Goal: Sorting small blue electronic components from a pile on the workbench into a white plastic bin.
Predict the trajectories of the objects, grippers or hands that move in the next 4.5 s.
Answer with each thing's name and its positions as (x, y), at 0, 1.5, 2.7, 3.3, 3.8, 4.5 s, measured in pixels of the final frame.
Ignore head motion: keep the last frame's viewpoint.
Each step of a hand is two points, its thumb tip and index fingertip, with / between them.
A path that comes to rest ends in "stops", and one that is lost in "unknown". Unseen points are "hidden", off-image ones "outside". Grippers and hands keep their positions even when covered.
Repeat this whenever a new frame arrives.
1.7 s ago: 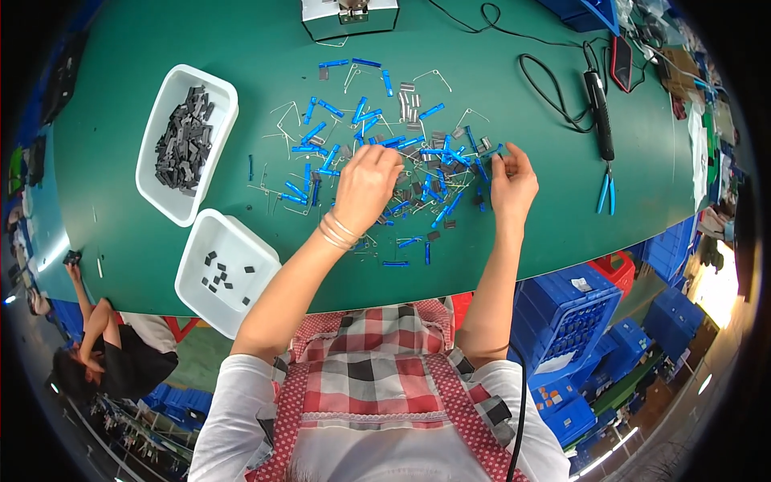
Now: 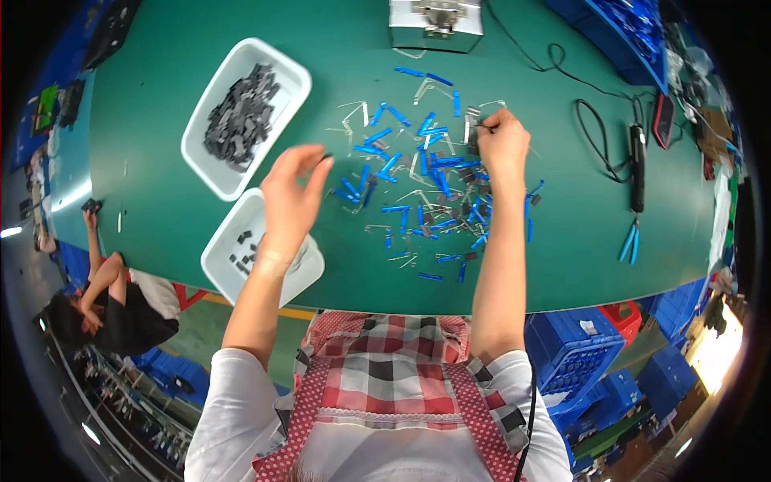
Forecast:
small dark grey plastic piece: hidden (464, 106) (423, 131) (417, 157) hidden hidden
small dark grey plastic piece: (535, 200) (535, 200) (535, 200) (535, 200) (532, 196) (517, 225)
left hand: (329, 160)/(321, 150) (460, 110)/(465, 103) (426, 137)/(420, 128) (414, 163)/(411, 150) (249, 250)/(248, 232) (507, 200)/(512, 188)
right hand: (488, 128)/(486, 124) (472, 147)/(481, 142) (456, 135)/(463, 131) (429, 167)/(429, 157) (529, 203)/(537, 200) (515, 227)/(519, 229)

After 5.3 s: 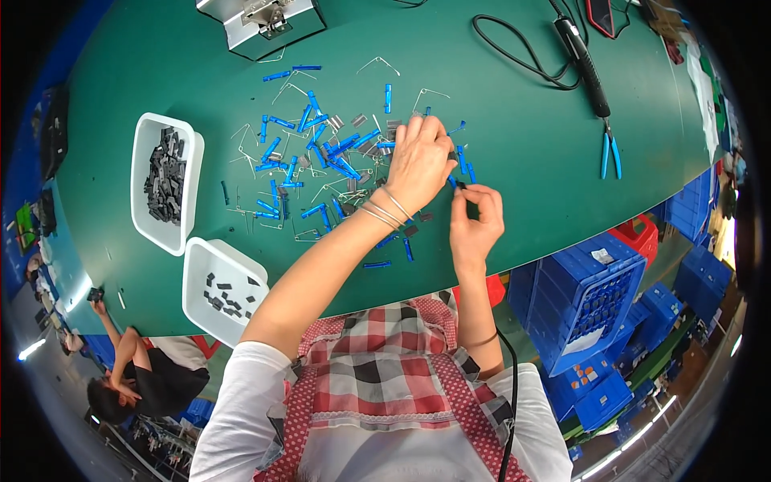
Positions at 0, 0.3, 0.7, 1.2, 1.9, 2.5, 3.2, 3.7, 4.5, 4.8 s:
small dark grey plastic piece: (460, 186) (465, 183) (396, 154) hidden hidden hidden hidden hidden hidden hidden
small dark grey plastic piece: (453, 155) (450, 165) (245, 248) hidden hidden hidden hidden hidden hidden hidden
small dark grey plastic piece: (416, 118) (416, 118) (416, 118) (412, 120) (403, 122) (260, 249) hidden hidden hidden hidden
small dark grey plastic piece: hidden hidden hidden hidden hidden hidden (290, 145) (269, 160) (213, 258) hidden
left hand: (449, 162)/(448, 151) (445, 173)/(438, 166) (249, 257)/(241, 255) (290, 194)/(286, 182) (339, 118)/(336, 113) (215, 277)/(205, 274) (285, 156)/(286, 145) (264, 165)/(265, 157) (220, 265)/(210, 251) (266, 186)/(264, 176)
right hand: (460, 192)/(464, 194) (460, 192)/(465, 195) (393, 161)/(397, 149) (410, 127)/(414, 113) (402, 125)/(409, 124) (263, 248)/(268, 246) (326, 162)/(324, 149) (321, 162)/(322, 160) (296, 192)/(292, 179) (302, 191)/(299, 187)

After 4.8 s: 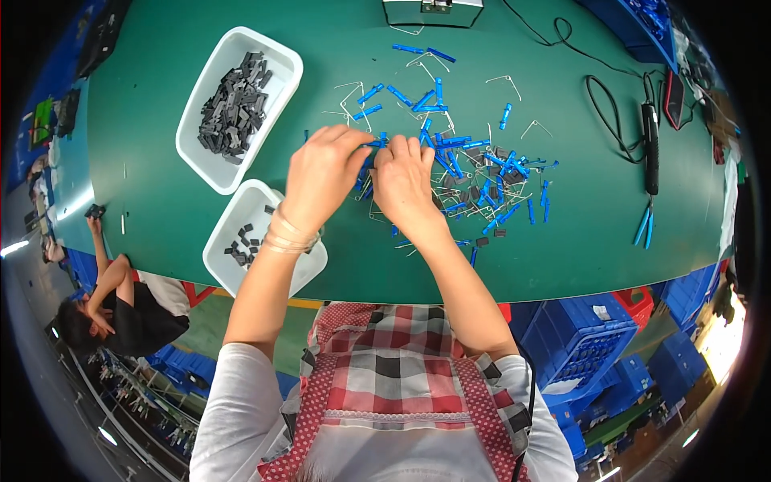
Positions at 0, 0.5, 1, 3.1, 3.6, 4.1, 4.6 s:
left hand: (364, 153)/(366, 141) (393, 137)/(396, 129) (416, 152)/(419, 142) (446, 184)/(456, 173) (375, 194)/(372, 182) (368, 213)/(373, 192) (485, 148)/(493, 142)
right hand: (386, 170)/(384, 164) (460, 154)/(462, 140) (476, 167)/(477, 157) (480, 205)/(484, 211) (354, 255)/(361, 254) (480, 178)/(485, 175) (486, 179)/(500, 168)

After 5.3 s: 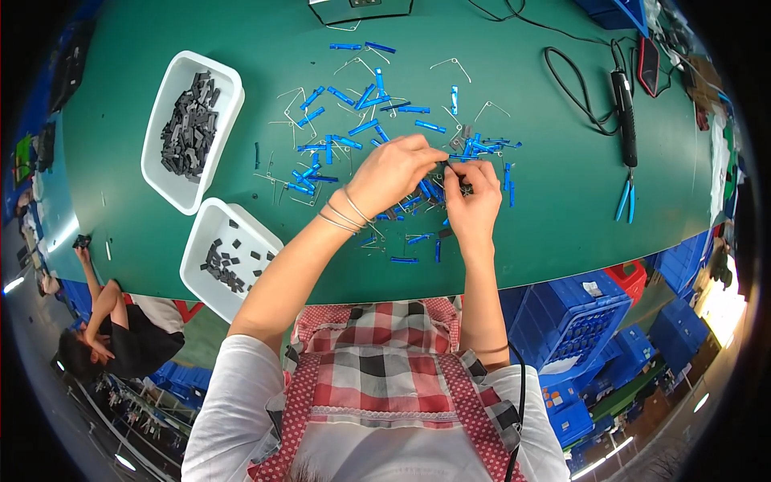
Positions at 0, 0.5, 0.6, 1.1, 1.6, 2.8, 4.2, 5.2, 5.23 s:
small dark grey plastic piece: (443, 161) (411, 164) (381, 176) (254, 250) hidden hidden hidden hidden hidden
small dark grey plastic piece: hidden hidden hidden hidden hidden hidden (479, 168) (293, 242) (279, 248)
left hand: (431, 166)/(439, 154) (404, 166)/(403, 160) (376, 175)/(374, 170) (254, 256)/(250, 251) (319, 236)/(317, 219) (373, 214)/(371, 203) (450, 168)/(450, 163) (238, 283)/(228, 261) (230, 277)/(220, 257)
right hand: (447, 173)/(452, 167) (463, 132)/(471, 127) (461, 133)/(469, 129) (320, 207)/(324, 199) (430, 161)/(443, 153) (384, 205)/(383, 196) (480, 175)/(486, 176) (317, 231)/(317, 225) (295, 247)/(293, 239)

